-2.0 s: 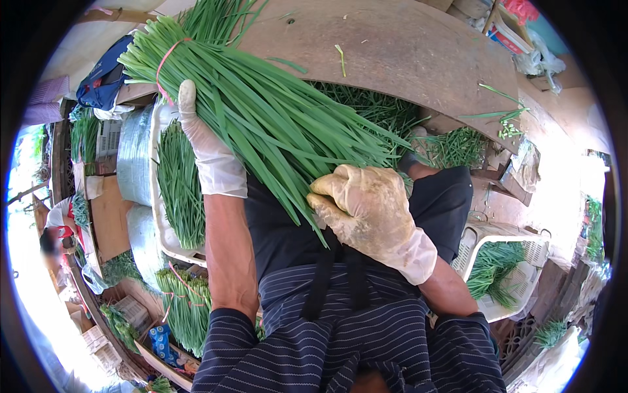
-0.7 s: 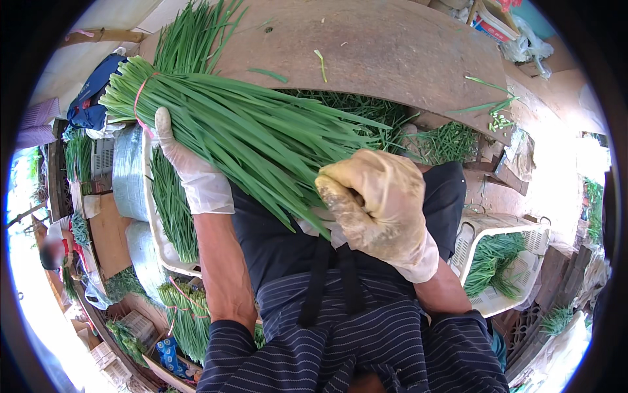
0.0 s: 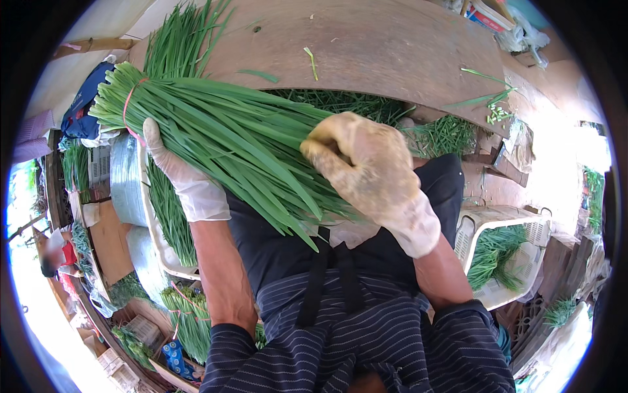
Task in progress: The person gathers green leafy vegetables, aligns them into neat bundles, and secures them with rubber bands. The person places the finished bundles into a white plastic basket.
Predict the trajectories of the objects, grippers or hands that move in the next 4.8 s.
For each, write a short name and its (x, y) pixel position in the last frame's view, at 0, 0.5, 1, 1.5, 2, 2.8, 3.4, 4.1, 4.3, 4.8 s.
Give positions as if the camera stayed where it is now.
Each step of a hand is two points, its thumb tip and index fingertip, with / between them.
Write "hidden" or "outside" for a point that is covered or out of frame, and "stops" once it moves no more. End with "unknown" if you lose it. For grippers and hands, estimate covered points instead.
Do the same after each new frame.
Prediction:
bundle of green chives tied with a pink band: (221, 133) (225, 139) (229, 144) (226, 147) (224, 142) (233, 146) (229, 139) (225, 139) (235, 134) (242, 123)
right hand: (305, 151)/(326, 141) (304, 188)/(311, 167) (393, 151)/(401, 142) (367, 124)/(374, 120) (356, 162)/(364, 151) (378, 140)/(369, 152) (318, 231)/(344, 213) (330, 221)/(353, 199) (364, 189)/(381, 189) (415, 206)/(422, 177)

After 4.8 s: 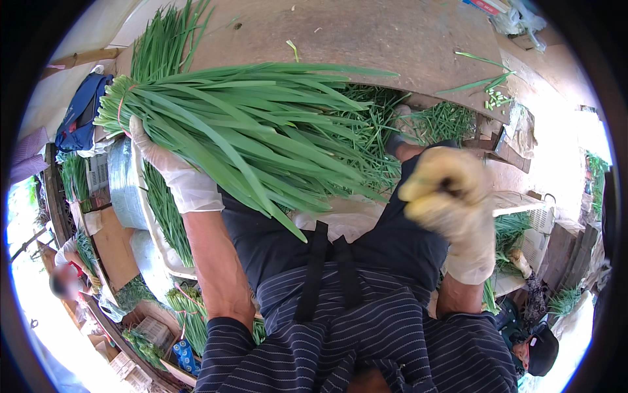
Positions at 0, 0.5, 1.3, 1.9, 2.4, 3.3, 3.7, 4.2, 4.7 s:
bundle of green chives tied with a pink band: (226, 125) (228, 127) (223, 127) (225, 128) (226, 118) (229, 115) (223, 116) (224, 112) (224, 108)
left hand: (134, 124)/(151, 95) (140, 123)/(157, 96) (138, 133)/(155, 109) (137, 134)/(150, 114) (139, 128)/(151, 109) (148, 118)/(161, 100) stops
right hand: (403, 209)/(412, 175) (328, 195)/(341, 202) (320, 251)/(352, 245) (461, 122)/(439, 131) (386, 140)/(387, 156) (320, 140)/(327, 145) (308, 185)/(333, 172) (359, 173)/(376, 165) (327, 171)/(339, 168)

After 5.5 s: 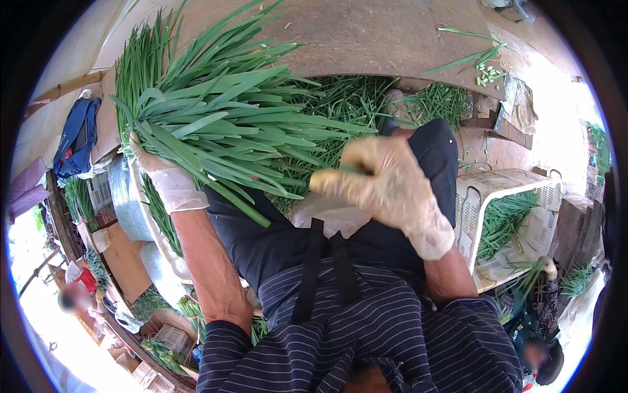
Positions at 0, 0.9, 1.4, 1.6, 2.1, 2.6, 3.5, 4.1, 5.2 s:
bundle of green chives tied with a pink band: (214, 113) (215, 109) (220, 110) (228, 112) (235, 118) (230, 128) (218, 130) (195, 138) (211, 107)
left hand: (132, 133)/(144, 116) (137, 130)/(150, 112) (141, 128)/(152, 111) (145, 123)/(157, 105) (145, 118)/(161, 98) (148, 135)/(164, 110) (151, 147)/(176, 117) (129, 135)/(148, 104) (124, 123)/(137, 107)
right hand: (315, 184)/(357, 189) (312, 182)/(343, 180) (299, 164)/(327, 175) (257, 187)/(277, 192) (333, 96)/(355, 102) (340, 114)/(345, 94) (361, 111)/(355, 75) (291, 166)/(271, 131) (323, 198)/(346, 187)

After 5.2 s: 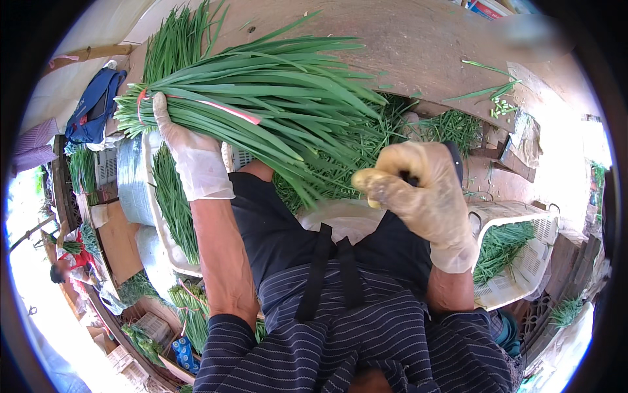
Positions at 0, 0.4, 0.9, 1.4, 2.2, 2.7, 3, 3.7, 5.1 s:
bundle of green chives tied with a pink band: (245, 98) (248, 97) (267, 95) (266, 96) (264, 95) (264, 96) (265, 96) (280, 98) (237, 107)
left hand: (157, 94)/(172, 82) (165, 85)/(180, 76) (195, 59)/(208, 51) (193, 60)/(205, 56) (187, 69)/(199, 66) (191, 71)/(203, 69) (191, 74)/(203, 73) (197, 73)/(210, 68) (157, 109)/(174, 101)
right hand: (356, 194)/(375, 188) (301, 160)/(317, 151) (364, 198)/(384, 191) (429, 103)/(422, 109) (341, 178)/(358, 176) (351, 183)/(364, 175) (342, 205)/(365, 211) (353, 224)/(385, 225) (287, 224)/(310, 217)

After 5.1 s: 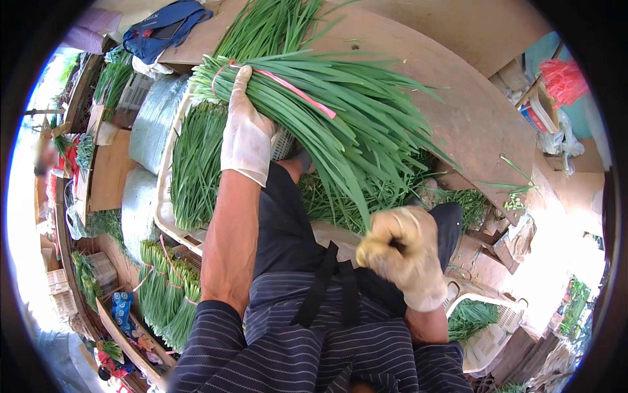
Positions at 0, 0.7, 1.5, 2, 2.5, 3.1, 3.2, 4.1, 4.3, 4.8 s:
bundle of green chives tied with a pink band: (314, 106) (293, 108) (291, 111) (284, 107) (283, 105) (274, 105) (273, 106) (266, 113) (267, 116) (273, 132)
left hand: (245, 65)/(261, 67) (225, 76)/(238, 74) (223, 76)/(236, 74) (215, 77)/(234, 78) (206, 83)/(223, 78) (199, 88)/(217, 83) (198, 94)/(215, 87) (200, 99)/(230, 89) (205, 98)/(226, 86) (199, 97)/(227, 85)
right hand: (355, 226)/(370, 228) (339, 219)/(357, 220) (328, 215)/(348, 198) (326, 246)/(347, 250) (354, 174)/(354, 188) (359, 200)/(362, 202) (332, 271)/(344, 268) (380, 170)/(363, 173) (415, 215)/(410, 225) (366, 220)/(383, 227)

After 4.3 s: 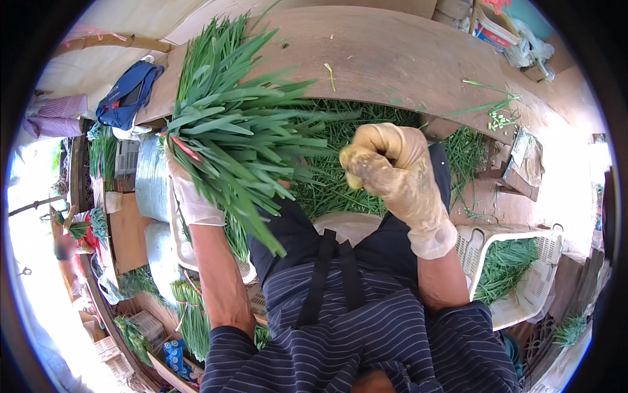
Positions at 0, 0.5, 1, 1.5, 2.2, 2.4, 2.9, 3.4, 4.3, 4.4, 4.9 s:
bundle of green chives tied with a pink band: (228, 136) (237, 147) (238, 139) (237, 144) (240, 137) (244, 137) (240, 147) (213, 171) (181, 195) (180, 202) (212, 187)
left hand: (172, 141)/(186, 125) (167, 141)/(187, 123) (169, 137)/(185, 121) (172, 135)/(185, 122) (194, 128)/(199, 120) (204, 127)/(207, 118) (229, 137)/(216, 113) (209, 177)/(194, 138) (192, 231)/(184, 170) (181, 239)/(176, 176) (197, 211)/(219, 152)
right hand: (339, 155)/(348, 169) (293, 177)/(322, 181) (284, 158)/(283, 130) (270, 144)/(282, 142) (298, 166)/(283, 143) (301, 136)/(302, 121) (263, 154)/(248, 76) (235, 221)/(217, 91) (223, 216)/(190, 140) (218, 228)/(190, 146) (229, 220)/(217, 149)

